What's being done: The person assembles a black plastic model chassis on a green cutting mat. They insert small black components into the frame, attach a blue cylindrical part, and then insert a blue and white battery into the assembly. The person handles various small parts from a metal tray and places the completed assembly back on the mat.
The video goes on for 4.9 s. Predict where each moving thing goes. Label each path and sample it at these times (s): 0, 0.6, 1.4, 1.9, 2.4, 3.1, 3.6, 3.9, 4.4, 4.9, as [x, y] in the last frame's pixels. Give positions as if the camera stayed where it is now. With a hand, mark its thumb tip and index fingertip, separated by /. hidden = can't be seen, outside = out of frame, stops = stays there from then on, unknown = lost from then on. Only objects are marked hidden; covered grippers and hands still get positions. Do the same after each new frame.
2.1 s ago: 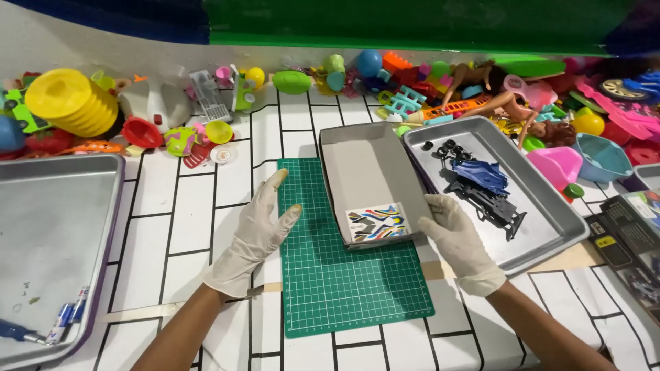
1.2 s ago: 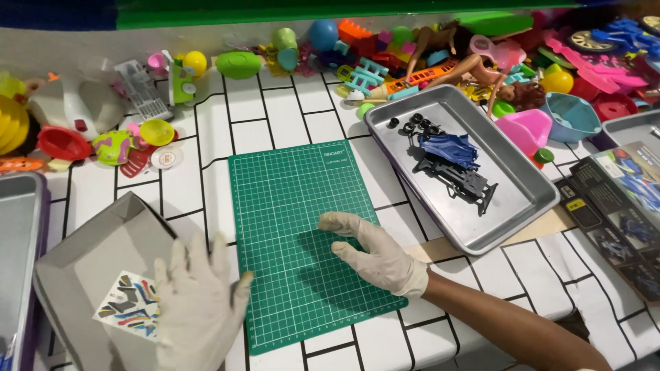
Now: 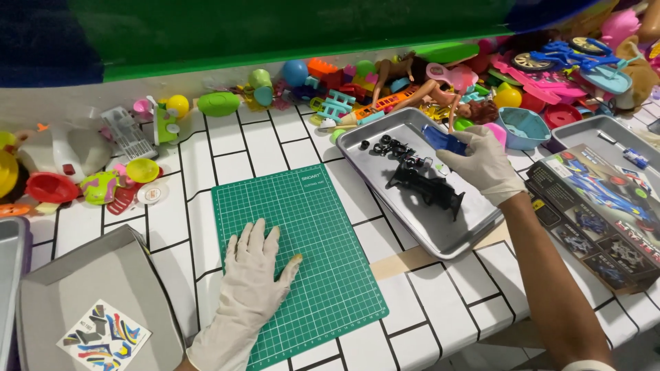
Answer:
black plastic model chassis: [427, 188] [407, 164] [334, 230] [311, 249] [293, 264] [295, 260] [296, 260] [292, 265] stops
blue model car body shell: [441, 140] [439, 155] [435, 173] hidden hidden [490, 140] [421, 185] stops
left hand: [298, 259]/[275, 227] [301, 261]/[279, 230] [322, 295]/[303, 231] [347, 337]/[322, 275] [334, 314]/[306, 270] [330, 306]/[306, 269] [322, 294]/[305, 262] [310, 281]/[297, 257] [287, 254]/[275, 240] [286, 251]/[268, 229]
right hand: [438, 153]/[452, 134] [427, 160]/[429, 172] [428, 184]/[447, 172] [422, 158]/[442, 163] [442, 149]/[430, 147] [496, 156]/[494, 152] [447, 241]/[455, 240] [450, 235]/[451, 236] [367, 230]/[362, 213] [318, 233]/[306, 221]

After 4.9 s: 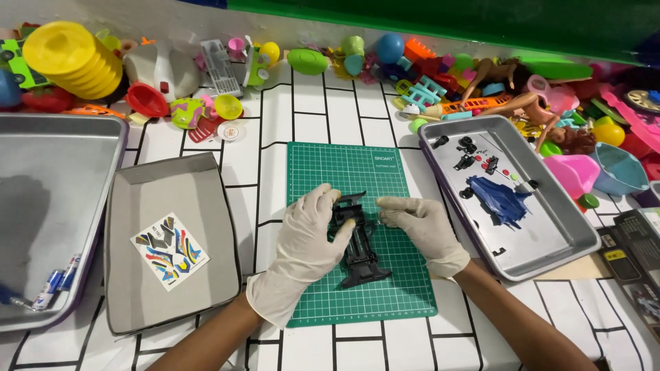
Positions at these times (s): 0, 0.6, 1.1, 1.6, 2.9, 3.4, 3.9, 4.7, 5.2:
black plastic model chassis: [356, 240] [362, 256] [362, 255] [365, 254] [371, 255] stops
left hand: [352, 223]/[338, 196] [372, 264]/[350, 209] [371, 264]/[351, 210] [374, 267]/[355, 204] [378, 271]/[365, 195] [377, 270]/[363, 195] [379, 269]/[364, 198] stops
right hand: [386, 214]/[376, 199] [364, 225]/[365, 219] [361, 228]/[360, 217] [378, 222]/[366, 210] [495, 158]/[476, 149] [529, 191]/[522, 189] [495, 170]/[467, 152] [479, 157]/[474, 140] [464, 156]/[483, 123]

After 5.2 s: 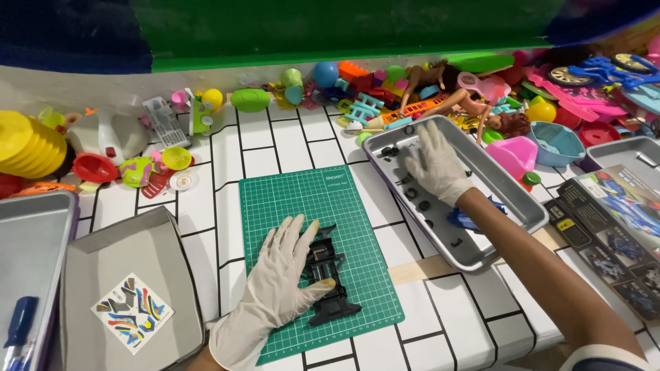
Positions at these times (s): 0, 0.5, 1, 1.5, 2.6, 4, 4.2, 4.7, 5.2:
left hand: [334, 284]/[315, 221] [331, 279]/[310, 219] [313, 253]/[297, 215] [341, 293]/[299, 221] [340, 290]/[302, 222] [343, 290]/[302, 218] [346, 292]/[300, 215] [343, 298]/[304, 224] [344, 295]/[302, 225]
right hand: [407, 158]/[418, 123] [420, 143]/[410, 144] [353, 193]/[338, 191] [329, 248]/[304, 228] [325, 251]/[303, 219] [326, 250]/[306, 232] [341, 239]/[319, 224] [347, 232]/[318, 226] [341, 235]/[315, 230]

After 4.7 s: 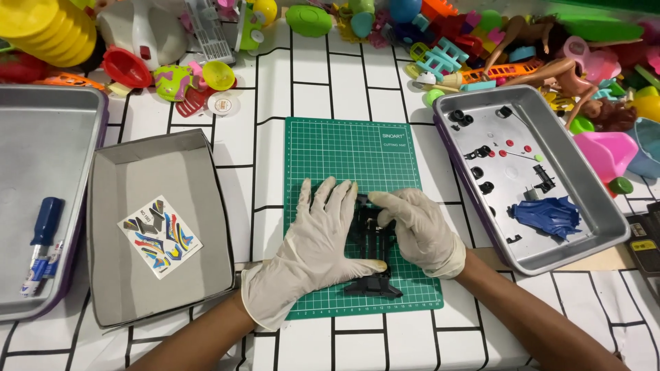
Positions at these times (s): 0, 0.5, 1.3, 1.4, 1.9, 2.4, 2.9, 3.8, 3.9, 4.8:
blue model car body shell: [546, 216] [546, 216] [546, 216] [546, 216] [546, 216] [546, 216] [546, 216] [531, 222] [529, 205] [529, 205]
small silver and blue motor: [531, 195] [531, 195] [531, 195] [531, 195] [531, 195] [531, 195] [531, 195] [531, 195] [531, 195] [548, 208]
left hand: [384, 276]/[355, 187] [385, 274]/[352, 187] [385, 271]/[353, 182] [386, 270]/[354, 181] [393, 276]/[371, 177] [387, 296]/[355, 172] [388, 289]/[359, 178] [384, 280]/[361, 179] [384, 276]/[360, 177] [386, 271]/[361, 178]
right hand: [404, 208]/[374, 195] [398, 211]/[370, 198] [401, 213]/[373, 201] [403, 211]/[377, 198] [515, 248]/[471, 140] [537, 193]/[556, 204] [553, 184]/[545, 182] [555, 202]/[542, 200] [540, 192]/[534, 197] [536, 211]/[530, 205]

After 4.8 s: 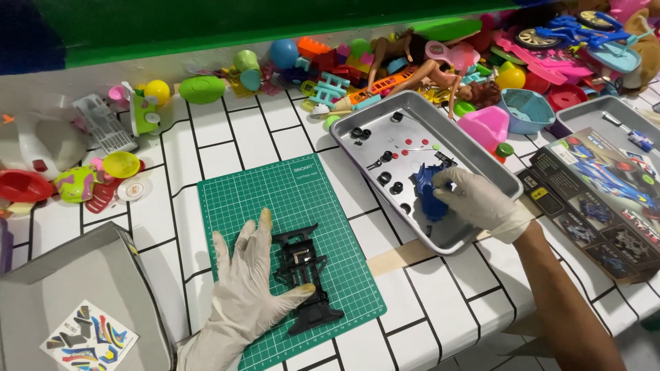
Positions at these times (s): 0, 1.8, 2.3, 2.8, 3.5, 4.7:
black plastic model chassis: [304, 277] [292, 263] [292, 263] [300, 275] [313, 275] [311, 275]
small silver and blue motor: [445, 187] [524, 148] [522, 137] [492, 147] [321, 214] [295, 248]
right hand: [437, 192]/[433, 188] [509, 152]/[519, 141] [520, 141]/[527, 140] [486, 158]/[491, 137] [327, 219]/[321, 209] [308, 272]/[294, 252]

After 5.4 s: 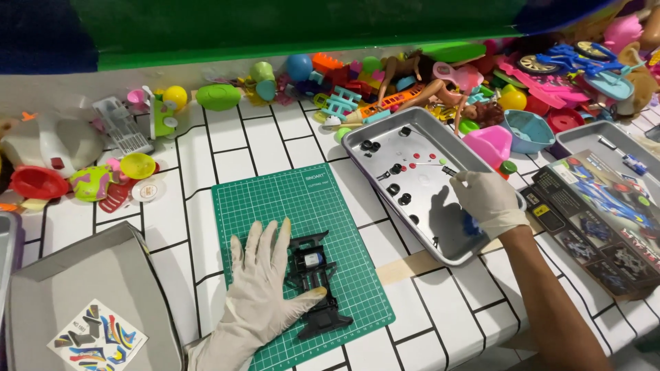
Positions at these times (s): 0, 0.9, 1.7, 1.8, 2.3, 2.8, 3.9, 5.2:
black plastic model chassis: [315, 283] [313, 285] [313, 285] [313, 284] [312, 285] [313, 284] [300, 295] [309, 285]
left hand: [329, 293]/[285, 222] [325, 294]/[286, 225] [323, 293]/[285, 225] [323, 294]/[285, 225] [322, 292]/[285, 226] [307, 272]/[270, 221] [303, 264]/[284, 249] [291, 268]/[294, 253]
right hand: [453, 177]/[455, 182] [435, 144]/[427, 143] [414, 138]/[409, 142] [419, 141]/[413, 141] [429, 148]/[418, 150] [399, 137]/[399, 139] [301, 257]/[296, 228] [313, 262]/[307, 253]

